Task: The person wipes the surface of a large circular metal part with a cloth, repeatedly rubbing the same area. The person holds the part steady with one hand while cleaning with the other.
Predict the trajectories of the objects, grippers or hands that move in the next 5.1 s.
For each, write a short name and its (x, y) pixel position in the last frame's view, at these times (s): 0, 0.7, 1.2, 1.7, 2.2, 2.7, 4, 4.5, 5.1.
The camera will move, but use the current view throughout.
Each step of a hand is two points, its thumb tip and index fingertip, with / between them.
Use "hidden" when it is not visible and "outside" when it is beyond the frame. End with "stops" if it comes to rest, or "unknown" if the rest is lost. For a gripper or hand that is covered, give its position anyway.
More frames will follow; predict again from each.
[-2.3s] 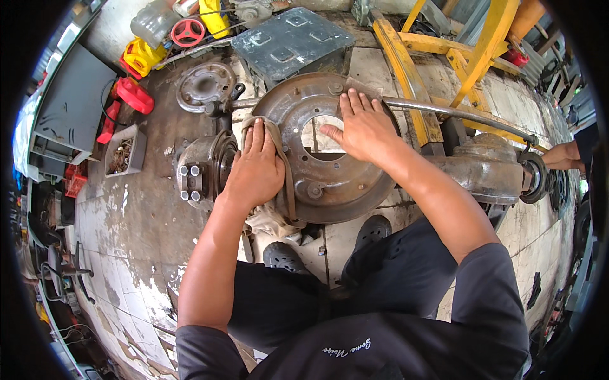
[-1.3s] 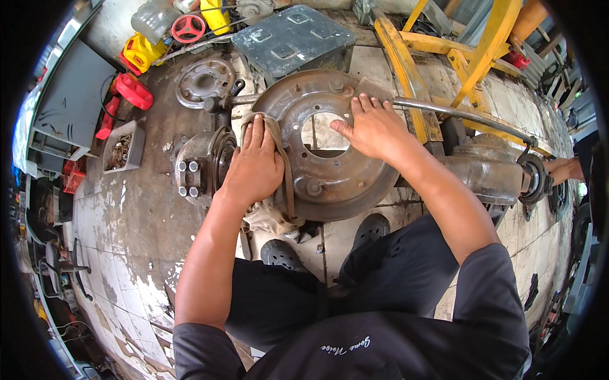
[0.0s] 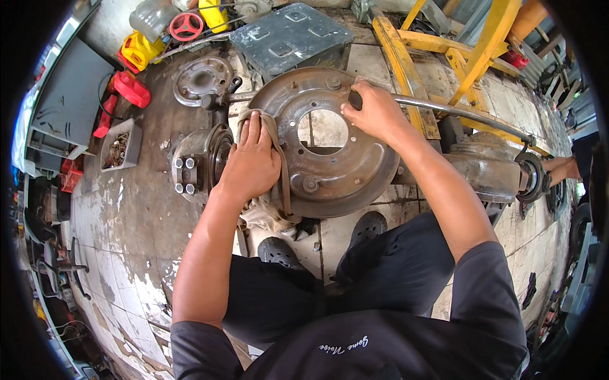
right hand: (350, 100)/(358, 88) (346, 110)/(357, 87) (342, 107)/(350, 93) (346, 106)/(354, 94) (346, 105)/(354, 93) (341, 109)/(346, 94) (324, 115)/(346, 80) unknown

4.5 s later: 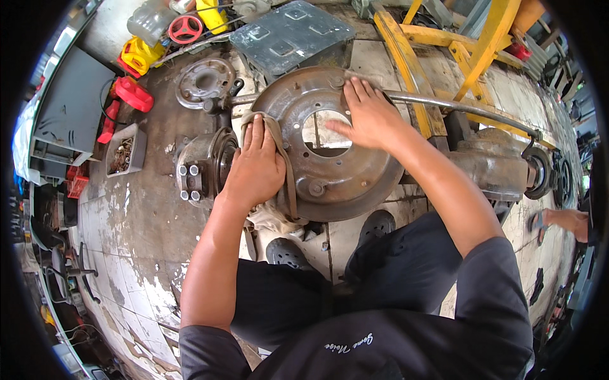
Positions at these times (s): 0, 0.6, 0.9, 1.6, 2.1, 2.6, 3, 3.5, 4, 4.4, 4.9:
brown sandpaper sheet: (360, 84) (359, 85) (361, 84) (370, 86) (369, 86) (374, 81) (363, 90) (368, 91) (349, 98) stops

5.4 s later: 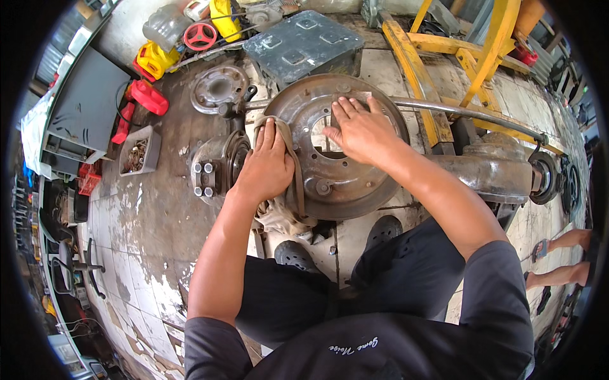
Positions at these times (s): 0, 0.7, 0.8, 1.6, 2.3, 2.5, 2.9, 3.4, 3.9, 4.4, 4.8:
brown sandpaper sheet: (354, 102) (349, 99) (341, 108) (327, 98) (329, 99) (329, 99) (343, 112) stops
right hand: (324, 133)/(337, 106) (323, 134)/(330, 106) (320, 134)/(326, 106) (310, 134)/(310, 109) (311, 134)/(312, 109) (317, 131)/(319, 105) (322, 137)/(334, 107) (327, 133)/(344, 104) (325, 139)/(339, 105) stops

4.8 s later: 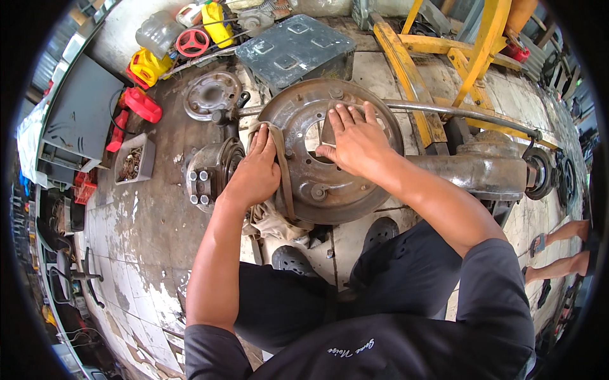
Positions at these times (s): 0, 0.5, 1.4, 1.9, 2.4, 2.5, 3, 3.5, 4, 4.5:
brown sandpaper sheet: (335, 120) (339, 122) (342, 110) (346, 108) (346, 111) (345, 108) (345, 107) (349, 105) (354, 99) (375, 107)
right hand: (319, 144)/(336, 107) (322, 146)/(335, 110) (319, 146)/(334, 108) (317, 142)/(336, 108) (325, 145)/(336, 107) (323, 146)/(334, 107) (325, 148)/(335, 108) (323, 148)/(335, 107) (349, 114)/(349, 97) (397, 136)/(368, 112)

